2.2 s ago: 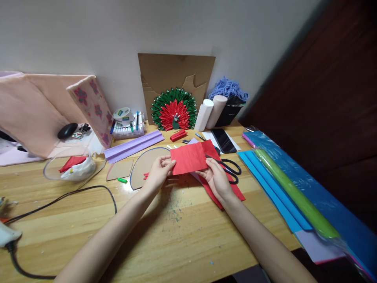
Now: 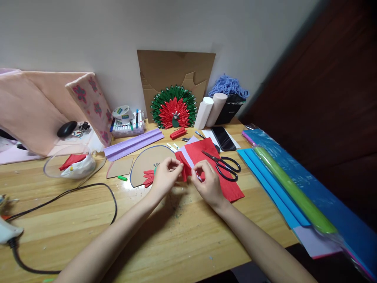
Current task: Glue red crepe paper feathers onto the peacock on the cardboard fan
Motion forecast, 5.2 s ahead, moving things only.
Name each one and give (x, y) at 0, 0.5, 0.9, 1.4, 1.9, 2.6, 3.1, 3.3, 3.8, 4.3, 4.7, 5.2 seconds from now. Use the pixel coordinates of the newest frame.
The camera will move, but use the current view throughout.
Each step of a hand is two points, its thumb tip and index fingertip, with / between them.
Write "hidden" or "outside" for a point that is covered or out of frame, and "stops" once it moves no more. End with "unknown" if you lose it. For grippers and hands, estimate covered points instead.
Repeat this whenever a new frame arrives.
small red crepe paper piece: (184, 166) (186, 163) (186, 162) (187, 163) (190, 165) (193, 171) stops
left hand: (184, 164)/(181, 166) (188, 165)/(183, 167) (186, 163)/(182, 165) (187, 163)/(183, 166) (189, 164)/(183, 167) (187, 167)/(184, 163) (188, 168)/(184, 163) (187, 168)/(184, 161) (188, 168)/(187, 171) (187, 165)/(186, 169) (186, 165)/(184, 167) (184, 168)/(187, 168)
right hand: (195, 171)/(195, 173) (192, 173)/(191, 174) (191, 174)/(191, 175) (190, 175)/(189, 175) (198, 164)/(199, 160) (192, 170)/(188, 161) (191, 170)/(187, 161) (191, 170)/(187, 162) (188, 173)/(187, 164) (190, 171)/(189, 163) stops

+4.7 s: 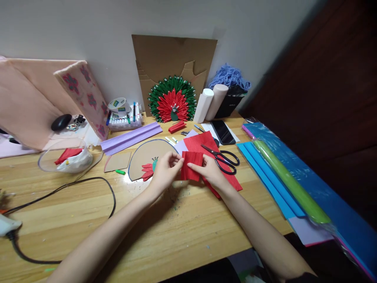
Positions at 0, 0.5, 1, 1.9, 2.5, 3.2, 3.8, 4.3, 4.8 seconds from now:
small red crepe paper piece: (191, 166) (191, 165) (189, 165) (186, 165) (184, 168) (182, 168) (160, 145) (169, 137) (166, 140)
black scissors: (220, 157) (220, 157) (220, 157) (220, 157) (220, 157) (220, 157) (216, 155) (218, 148) (185, 171)
left hand: (185, 159)/(182, 160) (182, 162)/(185, 161) (185, 162)/(181, 163) (187, 161)/(185, 161) (188, 163)/(186, 161) (187, 164)/(185, 162) (165, 139)/(163, 140) (173, 131)/(172, 135) (169, 134)/(168, 136)
right hand: (188, 164)/(188, 156) (189, 163)/(188, 156) (188, 164)/(187, 156) (189, 161)/(197, 166) (187, 163)/(192, 165) (188, 161)/(189, 165) (222, 162)/(222, 159) (211, 144)/(210, 152) (194, 162)/(175, 178)

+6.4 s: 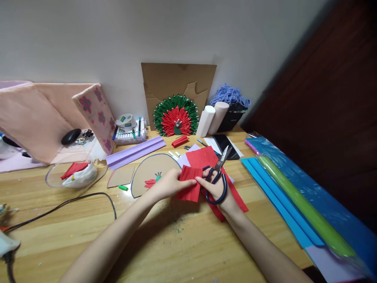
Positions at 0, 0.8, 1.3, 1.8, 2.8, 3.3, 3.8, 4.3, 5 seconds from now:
small red crepe paper piece: (190, 183) (191, 180) (193, 179) (192, 181) (176, 161) stops
black scissors: (217, 174) (218, 173) (219, 171) (216, 170) (202, 185) (194, 193) stops
left hand: (196, 181)/(189, 187) (190, 168)/(191, 173) (193, 173)/(190, 173) (198, 179)/(191, 184) (185, 160)/(181, 159) stops

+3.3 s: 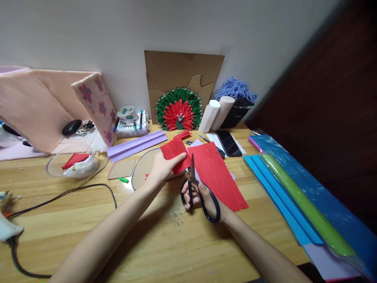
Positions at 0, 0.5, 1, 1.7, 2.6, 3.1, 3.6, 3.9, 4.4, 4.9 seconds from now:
right hand: (198, 181)/(183, 192) (200, 185)/(183, 192) (212, 183)/(182, 191) (211, 188)/(188, 194) (202, 191)/(188, 195) (204, 192)/(186, 196) (196, 194)/(187, 195) (193, 193)/(188, 195) (203, 191)/(184, 195) (197, 192)/(188, 196)

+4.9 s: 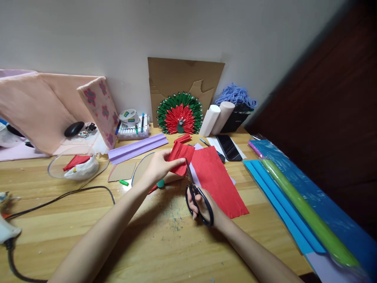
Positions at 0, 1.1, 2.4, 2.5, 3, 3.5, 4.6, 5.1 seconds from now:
small red crepe paper piece: (181, 158) (178, 156) (182, 160) (182, 160) (178, 165) (188, 158) (191, 163) (190, 163)
black scissors: (194, 191) (192, 195) (193, 192) (193, 193) (190, 201) (194, 193) stops
left hand: (188, 160)/(185, 157) (182, 156)/(179, 160) (185, 163)/(182, 163) (185, 161)/(183, 162) (183, 160)/(179, 158) (177, 149)/(170, 158) (188, 163)/(184, 171) (184, 163)/(182, 170)
right hand: (197, 196)/(188, 201) (201, 200)/(186, 204) (199, 197)/(188, 201) (199, 198)/(188, 202) (195, 208)/(188, 209) (201, 196)/(189, 201) (208, 194)/(188, 203) (202, 197)/(189, 203)

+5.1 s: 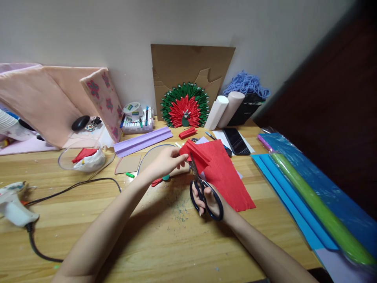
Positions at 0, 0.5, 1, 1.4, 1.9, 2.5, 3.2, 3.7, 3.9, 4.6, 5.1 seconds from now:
small red crepe paper piece: (196, 156) (195, 159) (194, 159) (195, 157) (194, 156) (192, 160) (190, 161) (192, 161) (193, 160) (194, 159) (193, 163)
left hand: (190, 156)/(187, 163) (189, 159)/(187, 166) (189, 158)/(186, 165) (193, 159)/(188, 166) (190, 158)/(186, 166) (188, 159)/(183, 166) (187, 162)/(185, 169) (186, 159)/(182, 165) (189, 159)/(183, 166) (186, 157)/(181, 164) (186, 158)/(180, 163)
right hand: (208, 190)/(194, 196) (212, 189)/(190, 196) (212, 189)/(192, 196) (210, 187)/(191, 195) (207, 188)/(192, 194) (210, 185)/(190, 195) (213, 188)/(194, 197) (211, 188)/(196, 197) (213, 186)/(196, 195) (212, 188)/(196, 196) (217, 182)/(194, 195)

